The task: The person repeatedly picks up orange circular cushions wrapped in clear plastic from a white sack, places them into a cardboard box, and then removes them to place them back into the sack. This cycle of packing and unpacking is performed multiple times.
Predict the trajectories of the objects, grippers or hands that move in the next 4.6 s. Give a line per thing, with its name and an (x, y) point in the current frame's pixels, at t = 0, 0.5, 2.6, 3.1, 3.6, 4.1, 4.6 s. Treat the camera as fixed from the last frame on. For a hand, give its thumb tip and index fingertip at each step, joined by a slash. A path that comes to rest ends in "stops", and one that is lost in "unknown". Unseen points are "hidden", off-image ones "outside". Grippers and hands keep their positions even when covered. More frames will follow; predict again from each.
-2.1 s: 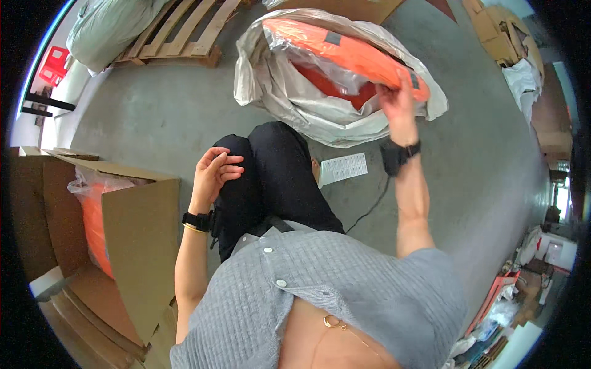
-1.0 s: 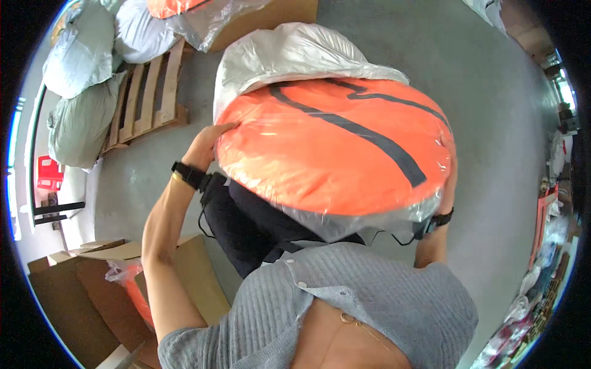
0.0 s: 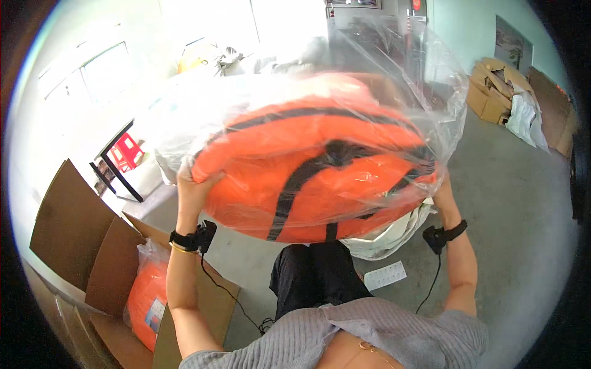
orange round cushion in clear plastic: (314, 166) (343, 163) (341, 153) (326, 165) (336, 173) (369, 218) (362, 187)
left hand: (224, 174)/(211, 150) (262, 142)/(257, 132) (235, 172)/(238, 162) (219, 212)/(216, 199) (254, 215)/(243, 200) (269, 209)/(278, 209) (286, 222)/(291, 223)
right hand: (416, 185)/(421, 160) (423, 155)/(425, 139) (431, 191)/(425, 188) (437, 197)/(430, 189) (401, 223)/(398, 217) (453, 187)/(443, 179) (424, 168)/(414, 171)

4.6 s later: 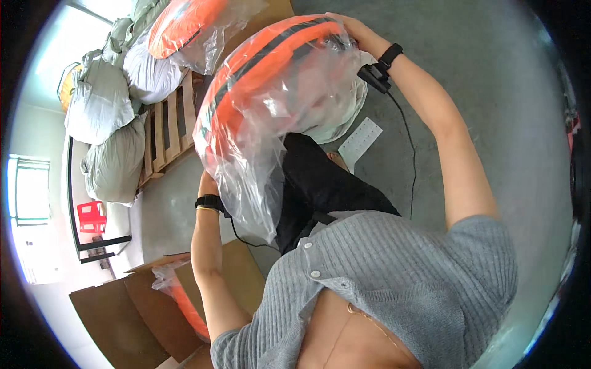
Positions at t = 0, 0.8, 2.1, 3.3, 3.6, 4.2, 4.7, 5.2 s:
orange round cushion in clear plastic: (263, 78) (294, 162) (299, 135) (268, 167) (269, 168) (255, 170) (284, 164) (292, 158)
white sheet of warning stickers: (360, 141) (360, 141) (363, 95) (285, 183) (297, 190) (289, 190) (425, 71) (370, 133)
small white warning sticker: hidden hidden hidden (225, 120) (245, 125) (240, 142) stops
left hand: (222, 164)/(228, 160) (217, 205)/(221, 201) (244, 166)/(212, 136) (301, 216)/(278, 194) (311, 231)/(294, 207) (302, 233)/(286, 203) (292, 219)/(279, 187) (295, 229)/(286, 208)
right hand: (330, 14)/(319, 23) (356, 146)/(354, 133) (378, 87)/(371, 79) (253, 109)/(254, 106) (248, 121)/(255, 118) (276, 150)/(288, 158) (434, 76)/(430, 75) (372, 138)/(373, 141)

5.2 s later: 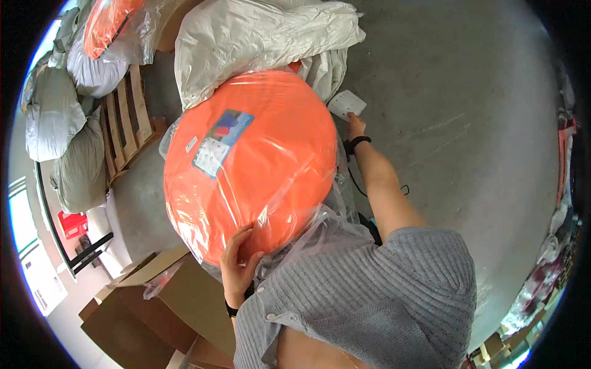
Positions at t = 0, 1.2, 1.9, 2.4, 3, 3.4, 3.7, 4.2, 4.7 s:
orange round cushion in clear plastic: (251, 166) (232, 142) (157, 113) (166, 118) (154, 131) (174, 149) (176, 145) (165, 153) (167, 188)
white sheet of warning stickers: (346, 104) hidden hidden hidden hidden hidden hidden (342, 60) (342, 60)
small white warning sticker: (191, 144) (162, 152) (117, 190) (135, 201) (163, 200) (155, 190) (153, 191) (166, 240) hidden
left hand: (263, 254)/(250, 232) (171, 221)/(166, 208) (146, 260)/(130, 251) (138, 269)/(120, 255) (153, 285)/(135, 276) (173, 276)/(158, 259) (185, 269)/(172, 257) (185, 244)/(186, 228) (182, 244)/(182, 228)
right hand: (348, 113)/(350, 114) (304, 66)/(312, 56) (335, 6)/(319, 3) outside unknown

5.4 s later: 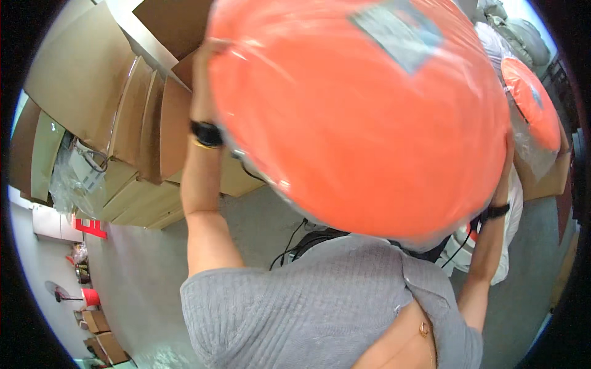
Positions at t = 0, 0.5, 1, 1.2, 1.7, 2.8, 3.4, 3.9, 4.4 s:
orange round cushion in clear plastic: (360, 106) (231, 31) (234, 57) (377, 86) stops
orange round cushion in clear plastic: (502, 240) (502, 240) (502, 240) (502, 240) (502, 240) (486, 232) stops
left hand: (236, 63)/(230, 43) outside (175, 100)/(174, 100) (187, 104)/(194, 112) (390, 135)/(394, 131) (439, 175)/(441, 175) stops
right hand: (498, 141)/(487, 131) (454, 150)/(449, 150) (455, 176)/(451, 176) (450, 177)/(446, 176) (465, 220)/(464, 218) (457, 252)/(455, 251) (466, 243)/(461, 246) (468, 249)/(464, 248) (470, 256)/(463, 251)

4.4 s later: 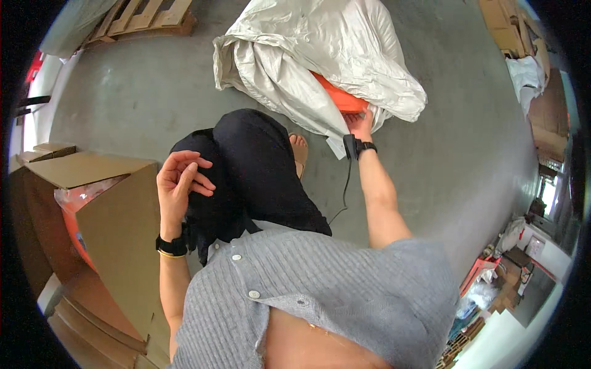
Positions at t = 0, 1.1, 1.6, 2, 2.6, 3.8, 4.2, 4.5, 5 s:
orange round cushion in clear plastic: (342, 97) (346, 85) (346, 85) (346, 85) (346, 86) (327, 53) (316, 64) (344, 35) (326, 141)
left hand: (193, 163)/(198, 155) (200, 156)/(205, 149) (194, 160)/(200, 153) (198, 156)/(203, 149) (194, 157)/(199, 150) (210, 159)/(214, 152) (211, 154)/(217, 149) (211, 152)/(216, 146) (224, 106)/(202, 69)
right hand: (364, 107)/(353, 105) (314, 35)/(306, 36) (313, 102)/(318, 97) (294, 112)/(290, 110) (342, 106)/(337, 108) (352, 92)/(333, 91) (353, 84)/(343, 79) (417, 89)/(406, 82) (438, 117)/(418, 99)

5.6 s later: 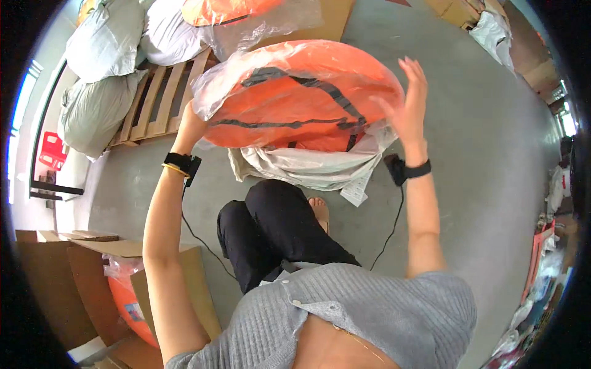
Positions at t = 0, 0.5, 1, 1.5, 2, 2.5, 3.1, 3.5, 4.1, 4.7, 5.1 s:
orange round cushion in clear plastic: (300, 97) (295, 83) (261, 168) (267, 199) (177, 119) (212, 123) (206, 133) (197, 145) (146, 211) (265, 314) (295, 246)
left hand: (223, 106)/(219, 93) (227, 125)/(212, 111) (255, 173)/(240, 151) (222, 171)/(214, 149) (63, 285)/(32, 205) (75, 236)/(59, 207) (29, 218)/(38, 186) (56, 216)/(66, 195) (114, 234)/(104, 215) (198, 209)/(200, 194) (226, 201)/(241, 191)
right hand: (383, 86)/(401, 68) (379, 67)/(384, 71) (323, 213)/(307, 179) (315, 189)/(312, 185) (341, 80)/(341, 60) (382, 116)/(384, 91) (513, 165)/(514, 114) (485, 112)/(488, 85) (436, 132)/(434, 105) (384, 184)/(374, 172) (372, 185)/(350, 177)

